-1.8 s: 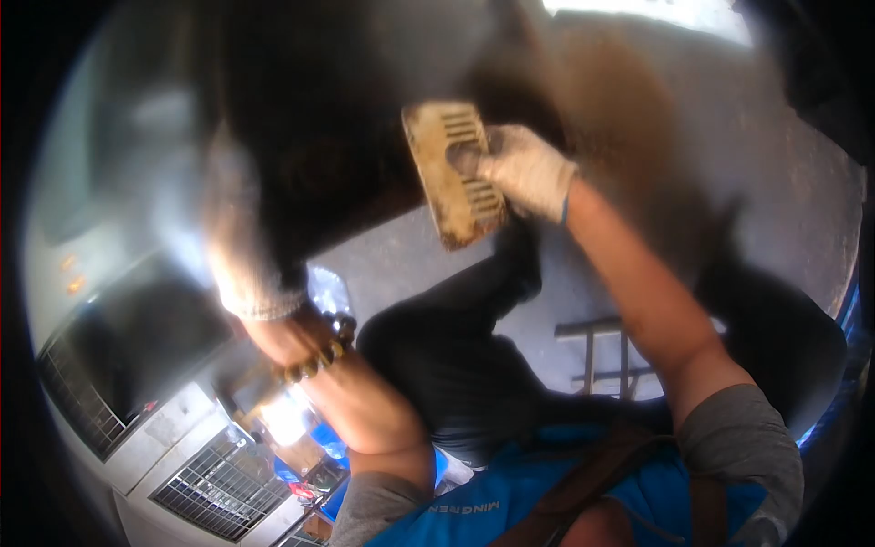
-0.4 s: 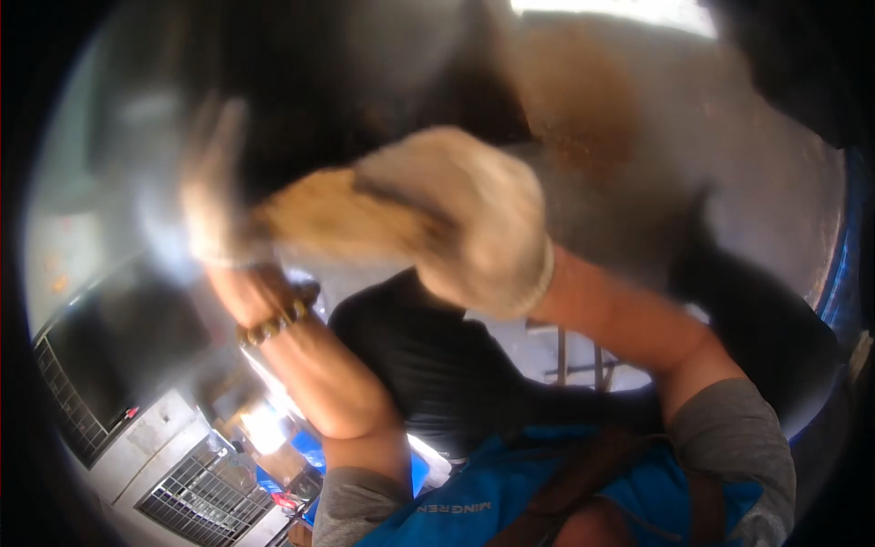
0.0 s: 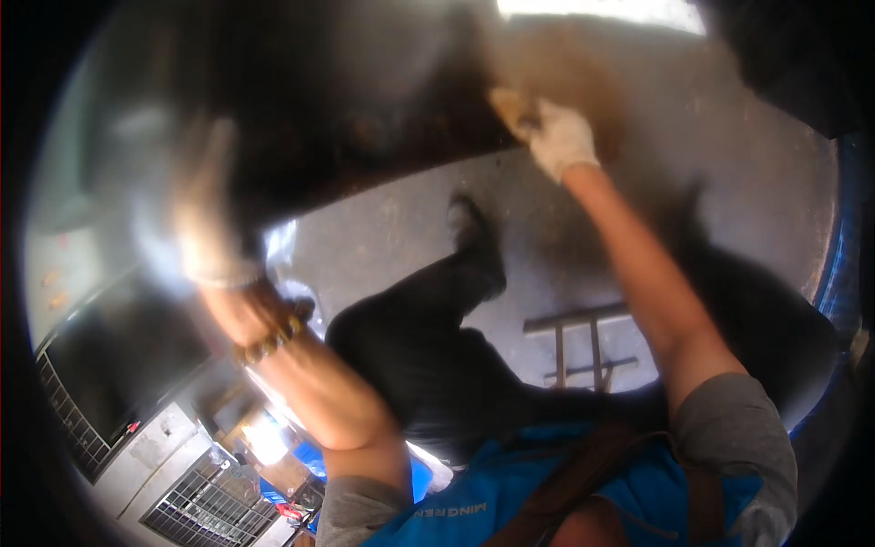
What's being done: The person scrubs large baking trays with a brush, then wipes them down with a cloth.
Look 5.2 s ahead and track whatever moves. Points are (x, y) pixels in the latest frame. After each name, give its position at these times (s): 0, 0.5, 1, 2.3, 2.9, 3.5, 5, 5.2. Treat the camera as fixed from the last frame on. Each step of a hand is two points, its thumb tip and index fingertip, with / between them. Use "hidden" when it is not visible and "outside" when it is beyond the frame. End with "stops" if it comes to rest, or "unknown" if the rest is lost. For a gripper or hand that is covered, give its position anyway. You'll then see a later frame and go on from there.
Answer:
cream slotted plastic scraper: (514, 112) (190, 50) (458, 79) (202, 103) (524, 122) (522, 169) (530, 7) outside
large black baking tray: (355, 89) (379, 27) (284, 57) (356, 274) (321, 102) (337, 112) (329, 85) (322, 76)
left hand: (222, 153)/(211, 120) (191, 143)/(196, 124) (225, 176)/(195, 107) (336, 356)/(296, 323) (246, 258)/(208, 224) (222, 208)/(197, 195) (223, 218)/(196, 202) (223, 213)/(195, 194)
right hand: (526, 120)/(532, 111) (214, 97)/(232, 74) (455, 69)/(458, 68) (211, 154)/(258, 117) (526, 100)/(532, 105) (528, 157)/(518, 156) outside outside

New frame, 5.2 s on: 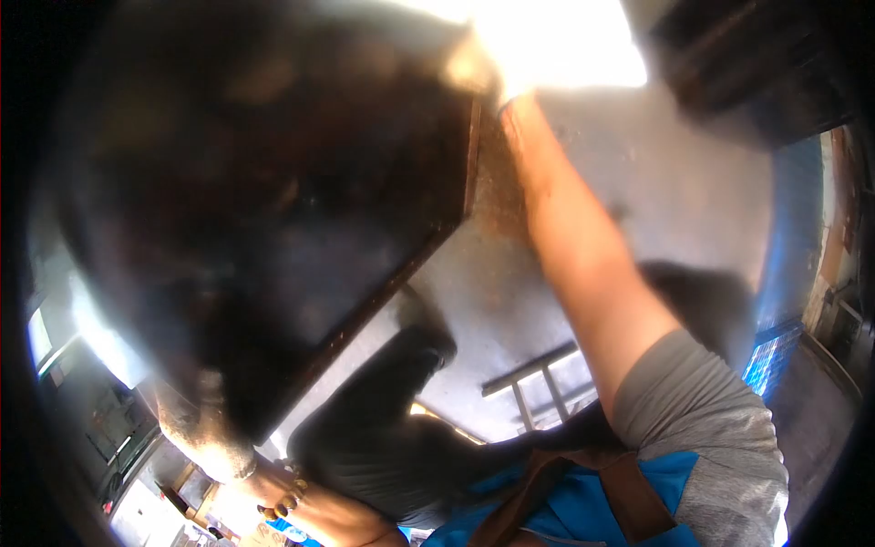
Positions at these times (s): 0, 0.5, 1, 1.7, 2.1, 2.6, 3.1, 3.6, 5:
cream slotted plastic scraper: (468, 66) (292, 106) (147, 200) (454, 194) (496, 109) (486, 164) (479, 198) (496, 190) (465, 267)
large black baking tray: (280, 191) (268, 231) (302, 301) (297, 313) (296, 292) (301, 298) (295, 323) (301, 316) (300, 315)
left hand: (207, 366)/(163, 338) (213, 367)/(171, 335) (249, 382)/(212, 350) (218, 360)/(191, 334) (227, 356)/(193, 335) (202, 376)/(179, 358) (224, 384)/(198, 375) (227, 387)/(201, 378) (212, 389)/(177, 376)
right hand: (455, 40)/(458, 40) (301, 63)/(302, 56) (118, 178)/(127, 133) (464, 205)/(456, 196) (489, 102)/(499, 87) (476, 171)/(481, 158) (463, 200)/(477, 192) (490, 197)/(482, 181) (456, 277)/(449, 263)

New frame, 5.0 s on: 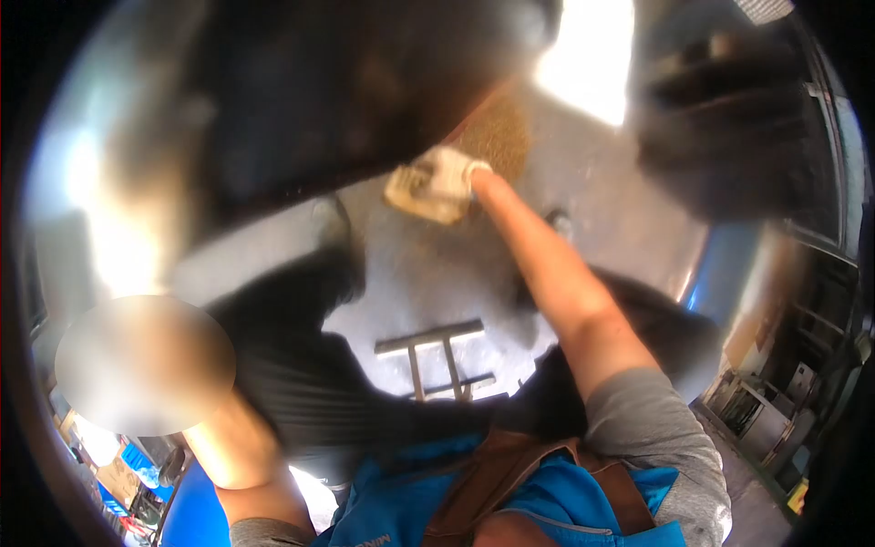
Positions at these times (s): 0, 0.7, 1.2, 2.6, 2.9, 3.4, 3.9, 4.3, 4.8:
cream slotted plastic scraper: (424, 196) (469, 263) stops
large black baking tray: (342, 89) (318, 88) (268, 199) (537, 293) (642, 265) (526, 146) (556, 480) (323, 198) (302, 119)
left hand: (186, 122)/(171, 80) (189, 189)/(179, 138) (94, 208)/(79, 184) (244, 130)/(237, 83) (244, 128)/(213, 122) (182, 107)/(171, 103) unknown

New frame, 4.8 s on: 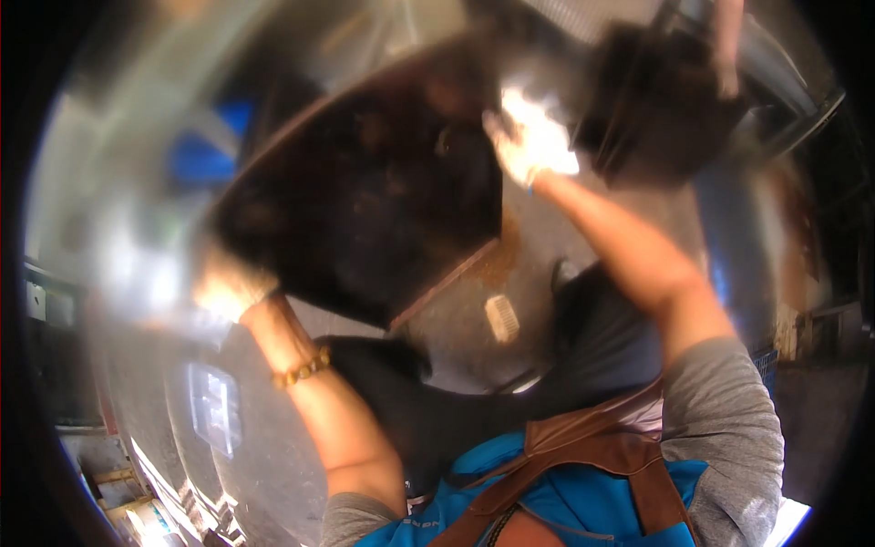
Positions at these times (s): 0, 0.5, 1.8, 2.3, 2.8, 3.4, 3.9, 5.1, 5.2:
large black baking tray: (376, 185) (401, 189) (425, 158) (494, 143) (516, 146) (574, 84) (655, 137) (685, 144) (672, 134)
large black baking tray: (280, 103) (280, 103) (280, 103) (280, 103) (280, 103) (280, 103) (337, 142) (367, 148) (365, 146)
left hand: (204, 227)/(204, 217) (201, 226)/(192, 216) (455, 203)/(441, 162) (318, 173)/(315, 179) (401, 22)/(364, 21) (484, 130)/(444, 110) (468, 178)/(462, 151) (411, 204)/(413, 184) (412, 205)/(413, 185)
right hand: (485, 112)/(506, 99) (512, 16)/(499, 25) (595, 36)/(576, 56) (662, 58)/(648, 57) (665, 55)/(662, 52) (714, 53)/(714, 72) (732, 87)/(744, 95) (727, 130)/(721, 118) (723, 120)/(714, 106)

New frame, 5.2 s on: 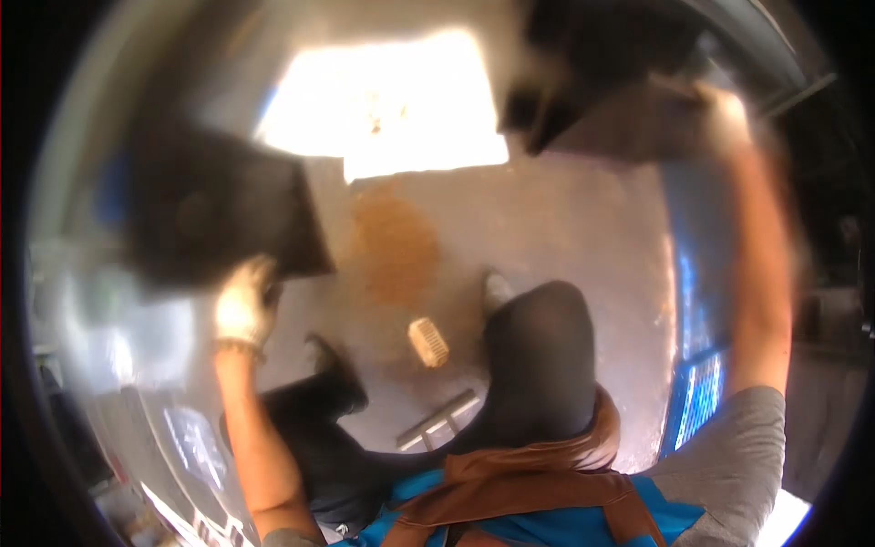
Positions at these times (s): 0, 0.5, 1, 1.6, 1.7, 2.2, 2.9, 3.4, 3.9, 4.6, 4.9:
cream slotted plastic scraper: (428, 342) (428, 342) (428, 342) (428, 342) (428, 342) (423, 341) (357, 313) (205, 307) (349, 282) (297, 258) (250, 226)
large black baking tray: (629, 120) (588, 68) (600, 91) (531, 126) stops
large black baking tray: (226, 212) (202, 223) (208, 217) (216, 218) (222, 235) (246, 280) (231, 293) (236, 336) (228, 301) (220, 290) (222, 291)
left hand: (273, 289)/(270, 264) (143, 280)/(131, 277) (138, 291)/(136, 288) (151, 244)/(143, 238) (148, 252)/(140, 246) (177, 313)/(164, 295) (159, 332)/(152, 306) (136, 315)/(145, 289) (160, 298)/(151, 276) (176, 280)/(162, 265) (186, 294)/(168, 258)
right hand: (705, 103)/(693, 83) (669, 45)/(666, 14) (616, 39)/(637, 39) (479, 181)/(485, 169) (444, 192)/(454, 177) (413, 337)/(429, 331) (341, 322)/(350, 315) (187, 308)/(192, 295) (338, 275)/(344, 273) (285, 253)/(284, 237) (249, 229)/(245, 218)

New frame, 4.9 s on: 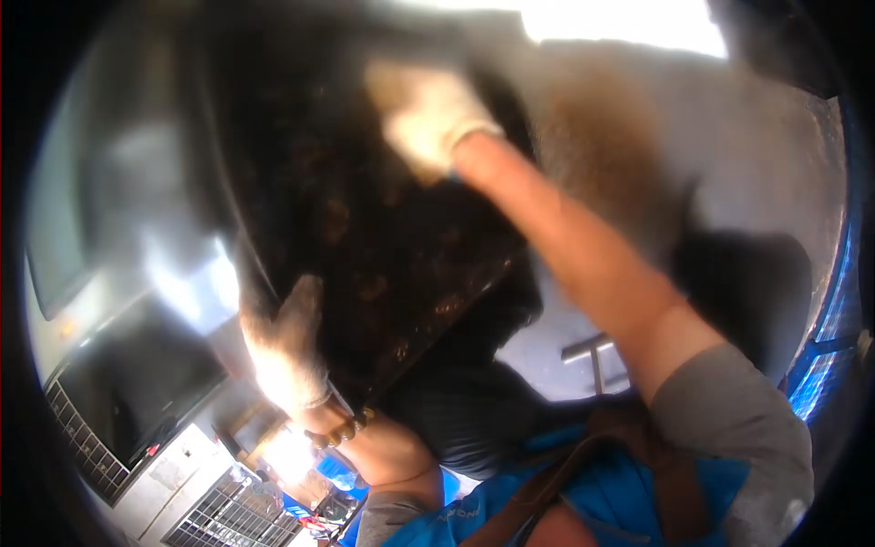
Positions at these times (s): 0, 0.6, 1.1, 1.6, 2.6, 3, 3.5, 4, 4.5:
cream slotted plastic scraper: (396, 109) (435, 62) (309, 13) (389, 344) (537, 115) (550, 134) (566, 158) (566, 200) (563, 205)
large black baking tray: (362, 212) (394, 180) (383, 207) (344, 190) (382, 215) (384, 216) (372, 236) (391, 258) (391, 262)
left hand: (309, 282)/(257, 217) (319, 296)/(270, 195) (310, 272)/(247, 202) (263, 277)/(238, 240) (378, 207)/(341, 164) (344, 240)/(312, 199) (375, 245)/(351, 195) (306, 303)/(281, 265) (303, 303)/(282, 266)
right hand: (404, 118)/(390, 100) (419, 40)/(427, 40) (295, 12)/(310, 18) (422, 332)/(409, 325) (534, 125)/(533, 105) (505, 79)/(513, 71) (563, 159)/(562, 151) (560, 199)/(565, 193) (557, 209)/(556, 203)

